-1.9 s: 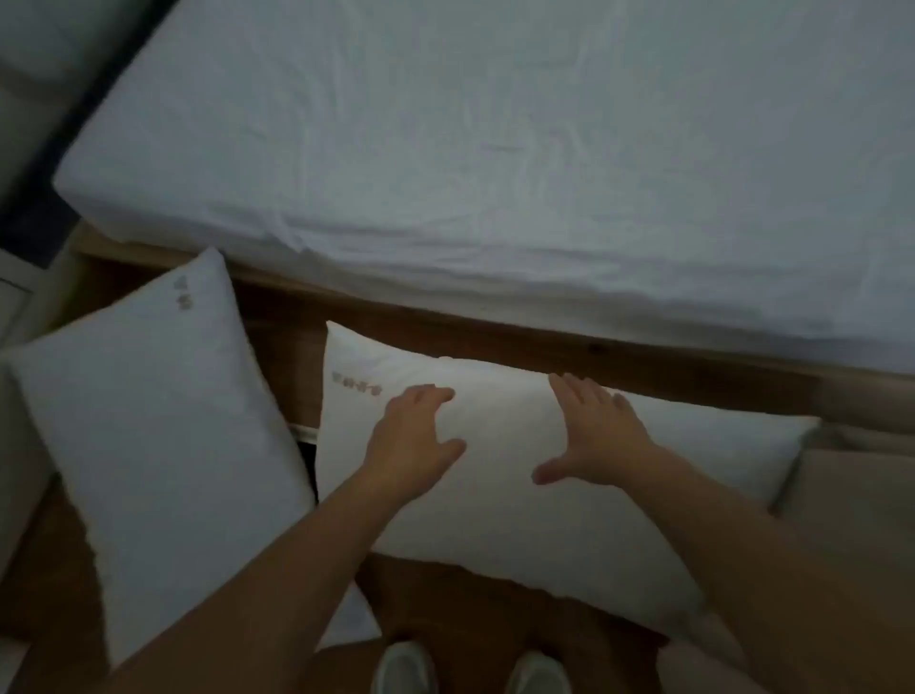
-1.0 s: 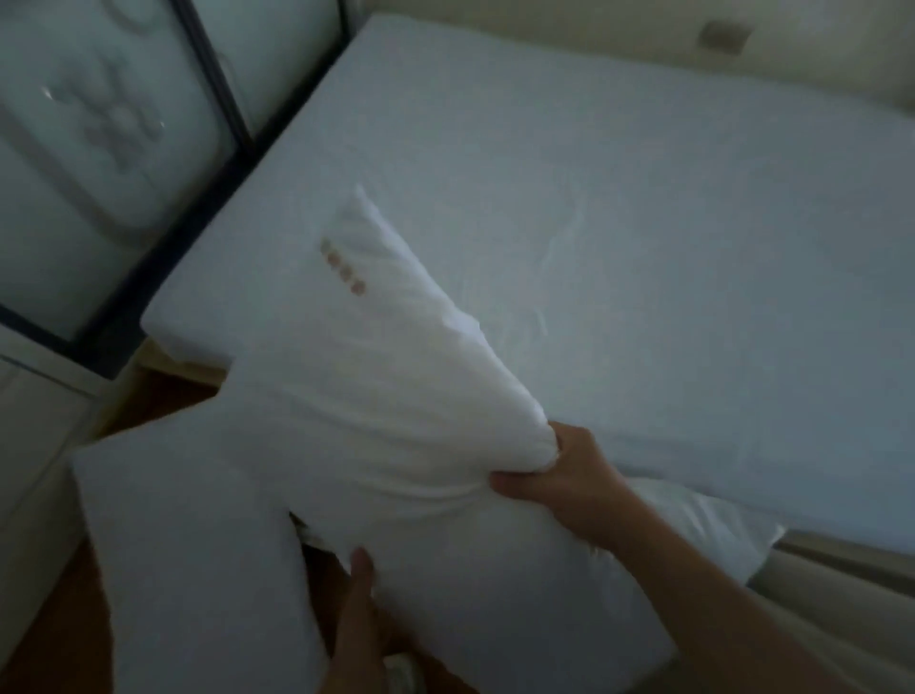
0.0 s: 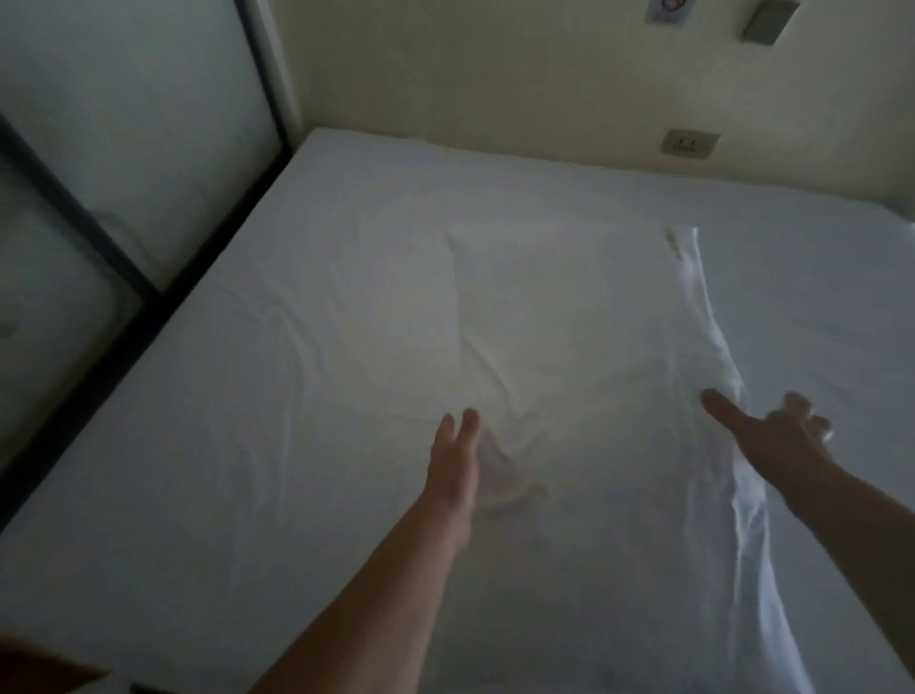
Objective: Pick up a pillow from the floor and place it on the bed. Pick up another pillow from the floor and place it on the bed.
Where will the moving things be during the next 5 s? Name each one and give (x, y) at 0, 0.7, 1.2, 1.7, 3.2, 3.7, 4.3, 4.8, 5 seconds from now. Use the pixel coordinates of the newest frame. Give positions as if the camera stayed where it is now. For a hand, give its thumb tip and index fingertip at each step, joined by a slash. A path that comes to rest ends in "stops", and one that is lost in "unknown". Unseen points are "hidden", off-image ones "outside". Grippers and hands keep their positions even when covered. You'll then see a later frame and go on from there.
white pillow with four-character gold logo: (600, 458) (653, 440) stops
white pillow with short gold logo: outside outside outside outside outside (200, 449) (242, 433) (260, 406) (232, 351)
left hand: (474, 410)/(457, 411) (378, 420)/(393, 433) outside outside outside (25, 502)/(13, 540) (207, 435)/(184, 412) (224, 398)/(196, 413) (188, 318)/(168, 339)
right hand: (699, 393)/(777, 405) (450, 421)/(475, 417) outside outside outside (297, 328)/(349, 299) (305, 424)/(371, 417) (318, 409)/(318, 412) (309, 328)/(306, 333)

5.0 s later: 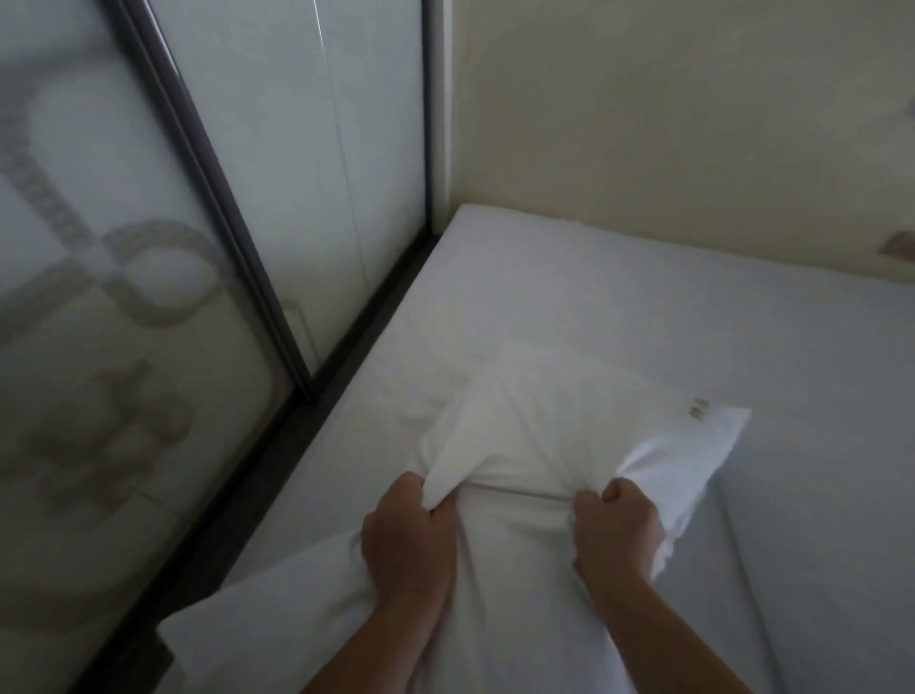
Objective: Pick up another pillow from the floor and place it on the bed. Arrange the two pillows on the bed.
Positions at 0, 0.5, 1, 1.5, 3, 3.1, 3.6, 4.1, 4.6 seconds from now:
white pillow with four-character gold logo: (836, 587) (836, 587) (836, 587) (836, 587) (836, 587) (836, 587) (836, 587) (836, 587) outside
white pillow with short gold logo: (500, 537) (500, 333) (498, 295) (487, 315) (492, 317) (487, 318) (494, 324) stops
left hand: (446, 483)/(424, 516) (449, 318)/(429, 341) (450, 267)/(441, 283) (469, 340)/(436, 316) (441, 339)/(413, 336) (438, 336)/(406, 332) (486, 325)/(469, 315) (689, 534)/(667, 503) (746, 676)/(727, 649)
right hand: (596, 506)/(601, 519) (564, 296)/(577, 313) (545, 251)/(557, 266) (481, 315)/(513, 290) (495, 314)/(508, 294) (495, 318)/(508, 298) (522, 329)/(540, 308) (788, 547)/(844, 532) outside

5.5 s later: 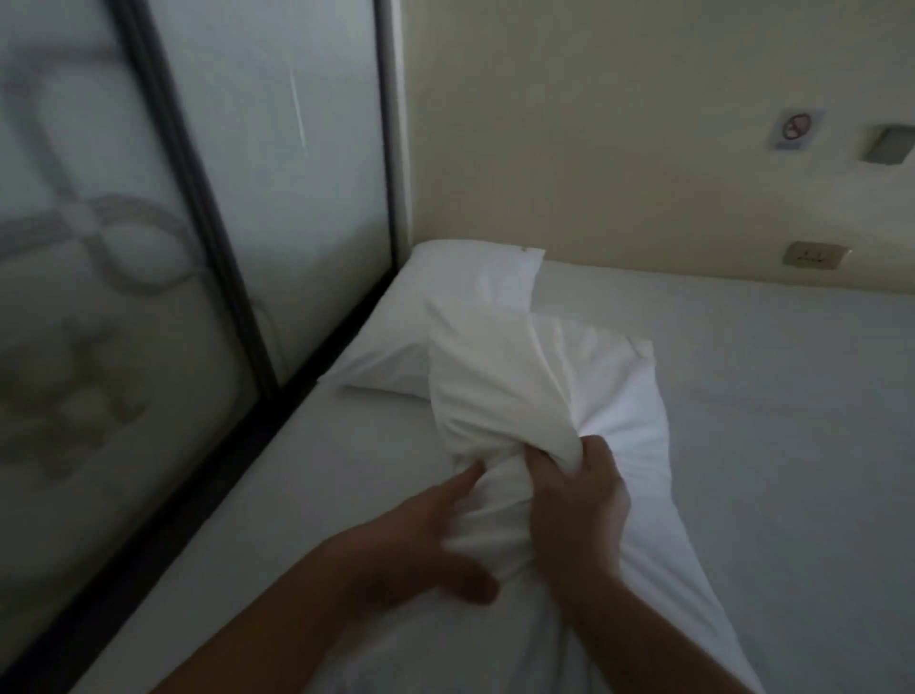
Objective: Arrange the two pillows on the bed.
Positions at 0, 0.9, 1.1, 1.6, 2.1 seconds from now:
white pillow with four-character gold logo: (529, 529) (303, 617) (308, 602) (343, 607) (324, 629)
left hand: (489, 596)/(477, 461) (152, 585)/(135, 559) (216, 587)/(202, 569) (243, 599)/(226, 569) (271, 635)/(207, 611)
right hand: (534, 442)/(557, 465) (377, 467)/(429, 467) (402, 514)/(430, 541) (455, 505)/(505, 512) (412, 499)/(452, 469)

